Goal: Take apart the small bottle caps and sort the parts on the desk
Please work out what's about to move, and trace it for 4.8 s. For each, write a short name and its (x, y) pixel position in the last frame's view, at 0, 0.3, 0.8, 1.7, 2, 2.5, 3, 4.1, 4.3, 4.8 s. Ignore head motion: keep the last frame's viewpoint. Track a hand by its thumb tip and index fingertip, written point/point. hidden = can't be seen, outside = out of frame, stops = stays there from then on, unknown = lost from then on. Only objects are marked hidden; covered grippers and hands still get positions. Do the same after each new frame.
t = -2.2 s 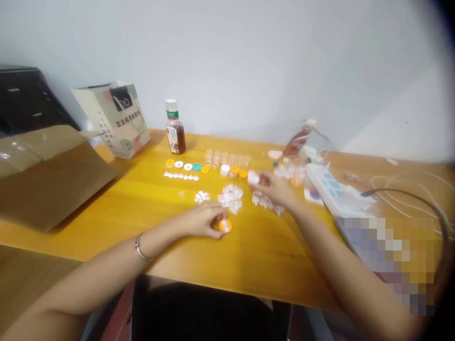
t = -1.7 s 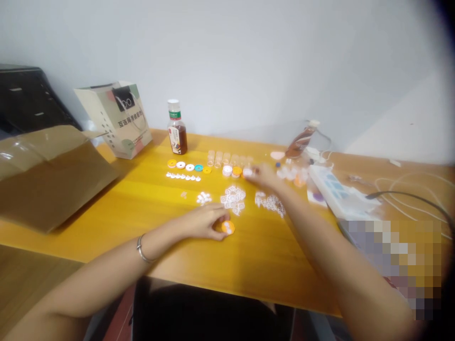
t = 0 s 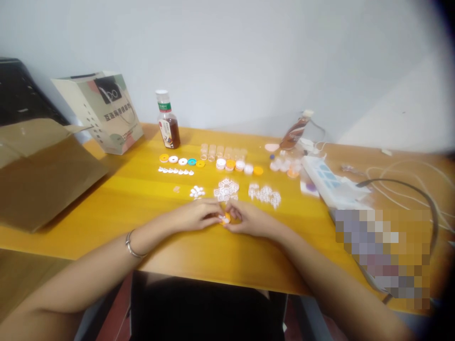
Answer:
small white plastic clip: (222, 218) (222, 218) (221, 217) (198, 198) (199, 199) hidden hidden hidden hidden hidden
small white plastic clip: (226, 222) (226, 222) (226, 222) (226, 222) (226, 221) (226, 221) (225, 219) (197, 192) (198, 193) hidden
left hand: (222, 220)/(224, 221) (222, 219)/(222, 218) (222, 218)/(220, 219) (199, 194)/(202, 195) (201, 195)/(205, 198) (217, 210)/(221, 209) (225, 218)/(226, 220) (198, 192)/(194, 194) (200, 194)/(195, 196) (220, 212)/(219, 213)

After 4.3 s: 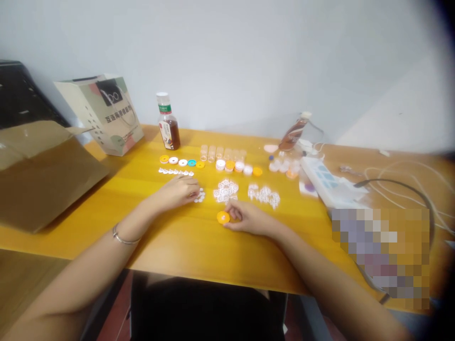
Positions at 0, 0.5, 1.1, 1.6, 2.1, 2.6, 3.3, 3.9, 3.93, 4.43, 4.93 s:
orange plastic disc: (223, 218) (225, 214) (226, 214) (226, 214) (224, 215) (223, 214) (223, 214) (223, 215) (223, 215) (225, 214) (181, 162)
left hand: (199, 195)/(194, 197) (220, 212)/(219, 213) (219, 214)/(221, 214) (219, 214)/(221, 214) (221, 214)/(220, 214) (217, 202)/(218, 202) unknown

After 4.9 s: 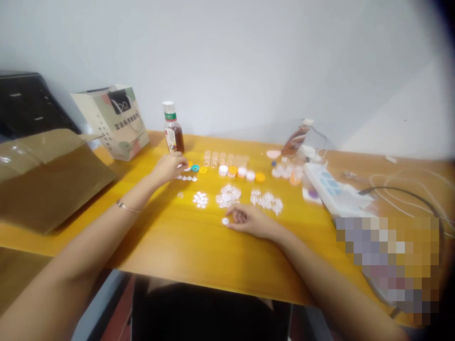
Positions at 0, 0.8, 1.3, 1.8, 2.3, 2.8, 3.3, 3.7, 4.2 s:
small round white valve: (225, 221) (225, 221) (226, 221) (227, 226) (187, 196) (161, 176) stops
orange bottle cap base: (295, 180) (295, 180) (289, 180) (283, 179) (278, 179) (231, 226) (229, 227) (229, 225) (227, 223)
clear plastic cap cover: hidden hidden hidden hidden (277, 174) (236, 217) (235, 220) (234, 218) (230, 216)
left hand: (187, 166)/(186, 167) (190, 168)/(189, 168) (221, 215)/(226, 213) (228, 226)/(228, 228) (181, 174)/(179, 175) (159, 175)/(160, 176) (159, 173)/(162, 172) (196, 183)/(196, 181) (232, 233)/(226, 220)

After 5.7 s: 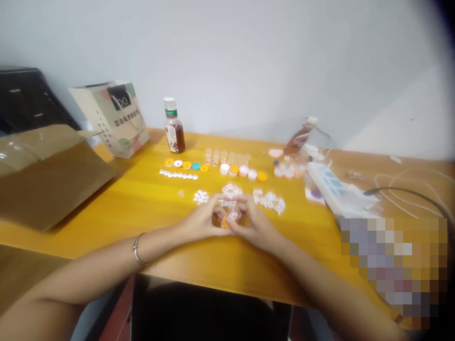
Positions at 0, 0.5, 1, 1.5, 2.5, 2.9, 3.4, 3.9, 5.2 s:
orange bottle cap base: (227, 222) (227, 220) (226, 220) (225, 218) (226, 218) (227, 218) (225, 219) (225, 216) (236, 238)
clear plastic cap cover: (232, 215) (232, 214) (231, 213) (231, 212) (243, 200) (232, 153) (223, 156) (223, 154) hidden
white plastic cap insert: (230, 217) (230, 216) (230, 216) (229, 214) (230, 213) (230, 214) (230, 216) (229, 211) (250, 177)
left hand: (232, 231)/(230, 201) (232, 229)/(228, 204) (231, 229)/(226, 214) (230, 226)/(228, 216) (231, 228)/(229, 215) (231, 230)/(230, 214) (230, 230)/(230, 215) (230, 228)/(228, 211) (242, 236)/(242, 226)
right hand: (229, 222)/(230, 201) (231, 219)/(232, 205) (230, 222)/(230, 208) (231, 220)/(232, 200) (242, 204)/(244, 197) (234, 154)/(236, 149) (224, 159)/(225, 155) (221, 156)/(226, 153) (239, 188)/(239, 194)

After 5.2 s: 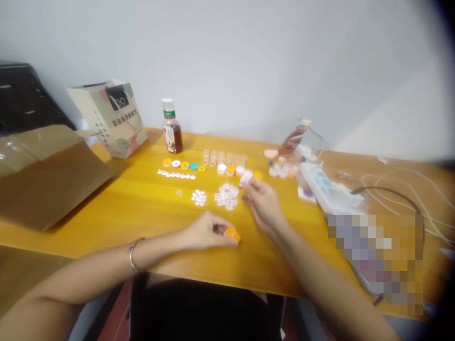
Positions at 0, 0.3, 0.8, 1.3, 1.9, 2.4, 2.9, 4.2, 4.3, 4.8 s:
orange bottle cap base: (232, 235) (223, 223) (220, 230) stops
white plastic cap insert: (246, 178) (235, 188) (233, 190) (234, 196) (226, 198) (227, 203) (226, 198) (214, 182) (215, 183) (219, 187)
left hand: (238, 233)/(238, 224) (225, 231)/(232, 220) (218, 240)/(230, 228) (231, 202)/(234, 192) (225, 204)/(228, 196) (224, 206)/(230, 202) (224, 202)/(225, 195) (214, 186)/(213, 180) (216, 187)/(215, 181) (220, 192)/(222, 185)
right hand: (235, 188)/(235, 193) (233, 191)/(234, 193) (237, 193)/(235, 197) (239, 201)/(235, 206) (229, 200)/(228, 202) (230, 201)/(226, 203) (233, 196)/(231, 195) (239, 193)/(238, 196) (237, 197)/(235, 199) (235, 201)/(234, 202)

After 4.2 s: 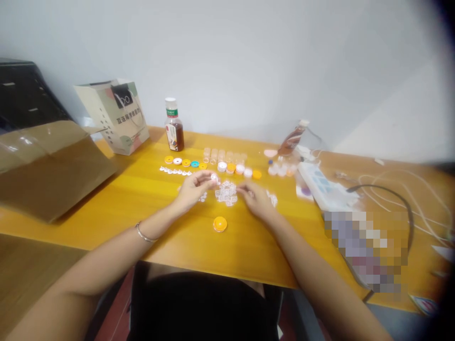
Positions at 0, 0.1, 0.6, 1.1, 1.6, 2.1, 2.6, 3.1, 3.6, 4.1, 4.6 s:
white plastic cap insert: (215, 178) (216, 179) (219, 182) (227, 195) (225, 199) (225, 197) (224, 196) (223, 194) (219, 184) (221, 184) (222, 192)
left hand: (215, 181)/(214, 176) (216, 182)/(216, 177) (221, 187)/(223, 180) (228, 198)/(225, 192) (228, 197)/(225, 206) (228, 197)/(226, 204) (226, 197)/(226, 203) (224, 194)/(224, 199) (220, 188)/(221, 192) (221, 188)/(222, 194) (225, 192)/(226, 197)
right hand: (239, 189)/(238, 192) (237, 193)/(235, 195) (235, 197)/(233, 198) (229, 198)/(227, 195) (228, 200)/(230, 199) (229, 193)/(230, 195) (233, 188)/(232, 193) (232, 196)/(233, 197) (233, 186)/(232, 188) (232, 185)/(230, 185) (240, 185)/(239, 187)

